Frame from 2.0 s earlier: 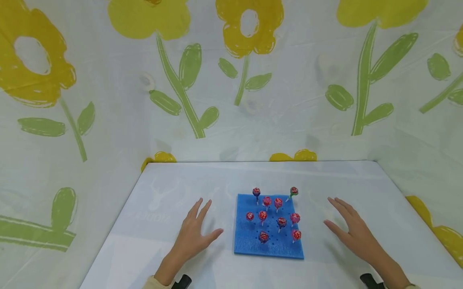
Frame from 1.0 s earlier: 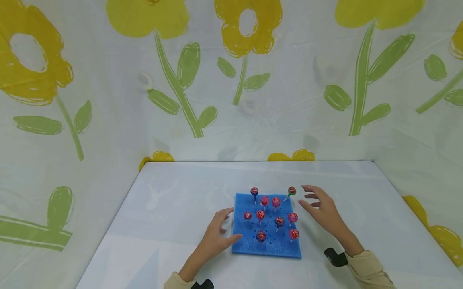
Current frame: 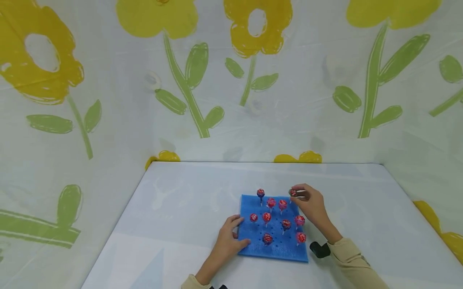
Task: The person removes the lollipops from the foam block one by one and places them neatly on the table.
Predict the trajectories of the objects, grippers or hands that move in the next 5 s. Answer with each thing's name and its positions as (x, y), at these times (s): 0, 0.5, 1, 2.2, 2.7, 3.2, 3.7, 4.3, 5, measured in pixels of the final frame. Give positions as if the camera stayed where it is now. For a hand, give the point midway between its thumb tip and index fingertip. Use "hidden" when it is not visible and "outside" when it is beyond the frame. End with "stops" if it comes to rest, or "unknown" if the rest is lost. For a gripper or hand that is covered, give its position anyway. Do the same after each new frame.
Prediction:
green lollipop: (293, 193) (299, 186) (302, 185) stops
right hand: (290, 194) (298, 186) (301, 183) (301, 182) (300, 184) (299, 185) (302, 185) (310, 186) (311, 201)

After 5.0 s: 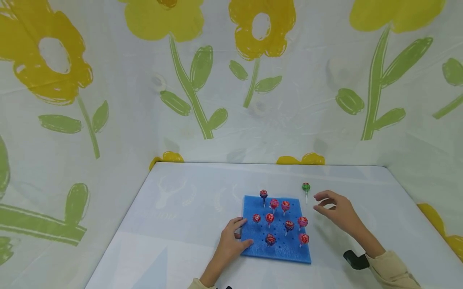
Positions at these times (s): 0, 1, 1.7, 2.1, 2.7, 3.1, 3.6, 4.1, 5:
pink lollipop: (302, 222) (302, 222) (303, 223) (303, 224) (306, 220) (313, 211) (320, 203) (323, 194) (325, 186)
right hand: (314, 202) (306, 222) (300, 224) (300, 225) (304, 220) (310, 211) (317, 203) (321, 193) (323, 184)

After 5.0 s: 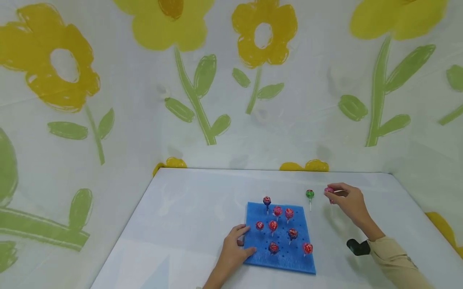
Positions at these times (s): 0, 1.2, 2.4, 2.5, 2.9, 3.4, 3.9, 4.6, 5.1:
right hand: (326, 190) (319, 192) (325, 191) (325, 191) (327, 194) (325, 202) (322, 212) (315, 229) (307, 241)

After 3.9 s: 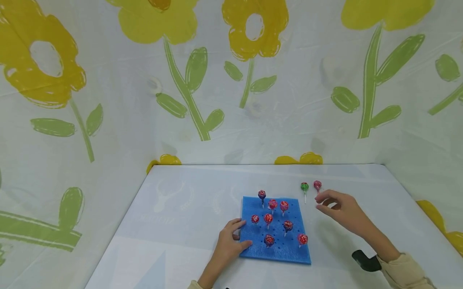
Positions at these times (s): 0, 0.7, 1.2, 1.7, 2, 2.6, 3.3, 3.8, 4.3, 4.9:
red lollipop: (302, 239) (302, 239) (302, 239) (303, 238) (301, 239) (302, 239) (303, 236) (309, 227) (320, 214) (328, 203)
right hand: (315, 205) (309, 221) (301, 234) (297, 240) (297, 240) (298, 240) (298, 237) (305, 228) (316, 215) (324, 203)

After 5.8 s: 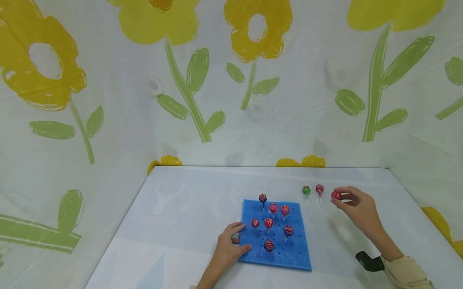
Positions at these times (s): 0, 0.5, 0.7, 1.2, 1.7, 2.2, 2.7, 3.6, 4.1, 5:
red lollipop: (336, 196) (337, 191) (336, 189) (333, 185) (333, 185) (334, 188) stops
right hand: (333, 196) (334, 190) (332, 188) (331, 184) (331, 183) (332, 187) (331, 188) (336, 197) (336, 196) (337, 191)

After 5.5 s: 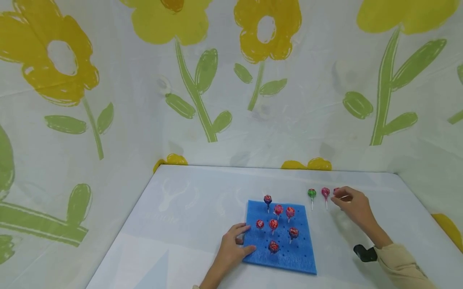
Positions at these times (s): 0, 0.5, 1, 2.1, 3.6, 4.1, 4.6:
pink lollipop: (290, 213) (290, 213) (290, 213) (291, 212) (328, 200) (338, 197) (347, 193)
right hand: (332, 196) (316, 203) (302, 214) (288, 212) (325, 199) (337, 196) (347, 192)

